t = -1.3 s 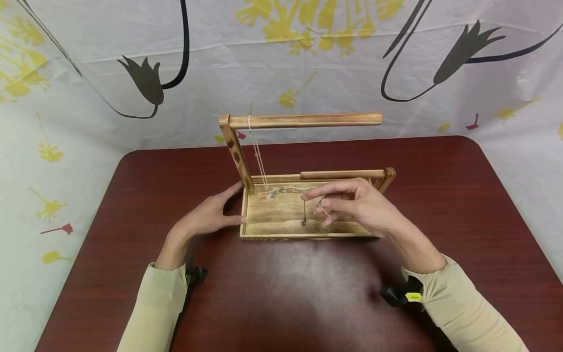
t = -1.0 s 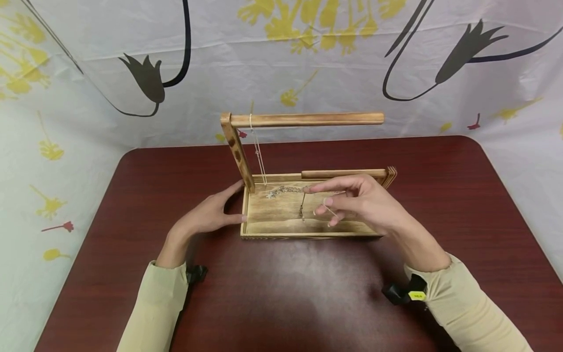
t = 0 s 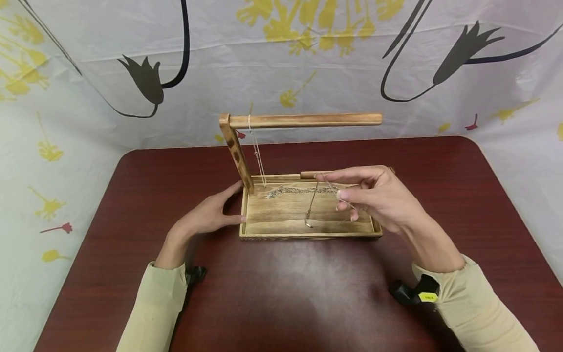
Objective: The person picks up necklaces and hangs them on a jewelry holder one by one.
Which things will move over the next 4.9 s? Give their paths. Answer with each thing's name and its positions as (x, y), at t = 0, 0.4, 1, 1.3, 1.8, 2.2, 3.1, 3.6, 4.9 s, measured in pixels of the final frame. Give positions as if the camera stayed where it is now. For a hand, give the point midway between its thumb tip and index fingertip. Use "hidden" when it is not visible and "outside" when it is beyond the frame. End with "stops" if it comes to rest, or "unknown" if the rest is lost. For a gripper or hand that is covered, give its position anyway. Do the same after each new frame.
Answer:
thin chain necklace with small pendant: (322, 199) (340, 196) (357, 190) (367, 188) (384, 184) (402, 179) (419, 169) (421, 162) (391, 138)
right hand: (337, 186) (350, 178) (371, 169) (385, 164) (403, 158) (426, 155) (452, 137) (456, 122) (422, 94)

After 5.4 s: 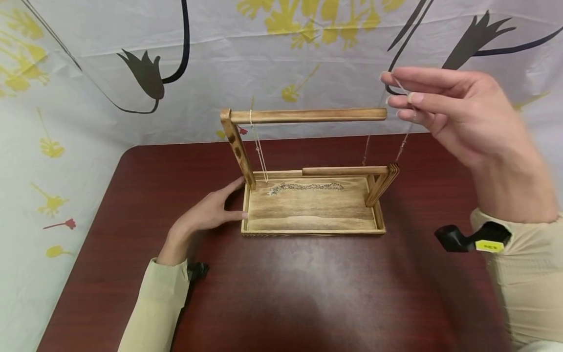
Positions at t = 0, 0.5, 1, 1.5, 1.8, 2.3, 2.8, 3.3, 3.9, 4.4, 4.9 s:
thin chain necklace with small pendant: (387, 132) (353, 138) (346, 141) (325, 144) (315, 147) (295, 150) (289, 151) (284, 151) stops
right hand: (409, 85) (377, 92) (355, 103) (330, 116) (316, 117) (297, 125) (288, 128) (285, 133) (288, 138) (299, 143) (311, 146)

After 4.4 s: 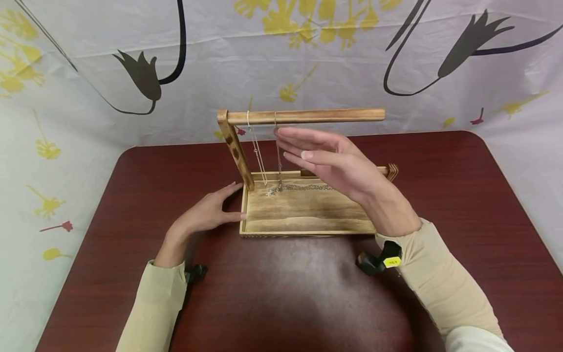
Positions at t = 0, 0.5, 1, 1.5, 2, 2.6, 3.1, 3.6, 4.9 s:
right hand: (297, 143) (309, 147) (320, 152) (333, 165) (344, 180) (344, 188) (343, 191) (341, 192) (333, 184)

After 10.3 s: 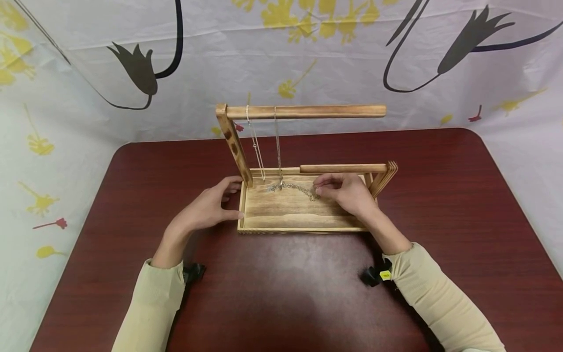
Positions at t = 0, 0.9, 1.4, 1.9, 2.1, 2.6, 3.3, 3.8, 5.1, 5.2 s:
silver link chain necklace with charms: (300, 190) (301, 192) (302, 194) (304, 194) (305, 194) (311, 198) (320, 202) (324, 200) (348, 194) (350, 193)
right hand: (319, 188) (321, 188) (322, 193) (324, 191) (326, 191) (330, 194) (333, 189) (335, 190) (372, 171) (375, 170)

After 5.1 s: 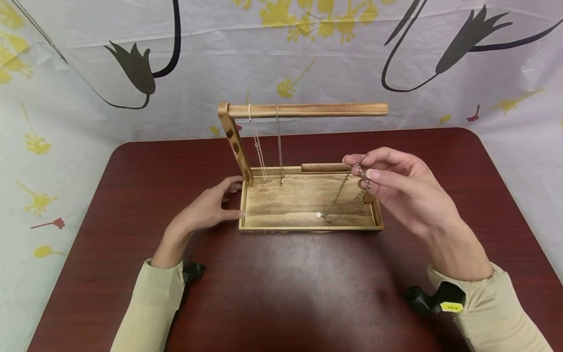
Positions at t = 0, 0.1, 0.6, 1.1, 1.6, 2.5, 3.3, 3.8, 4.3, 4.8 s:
silver link chain necklace with charms: (346, 194) (348, 193) (365, 186) (371, 185) (378, 183) (415, 163) (427, 147) (424, 137) (411, 127) (397, 127)
right hand: (370, 171) (373, 170) (392, 159) (400, 158) (406, 153) (452, 129) (474, 101) (467, 89) (448, 80) (428, 78)

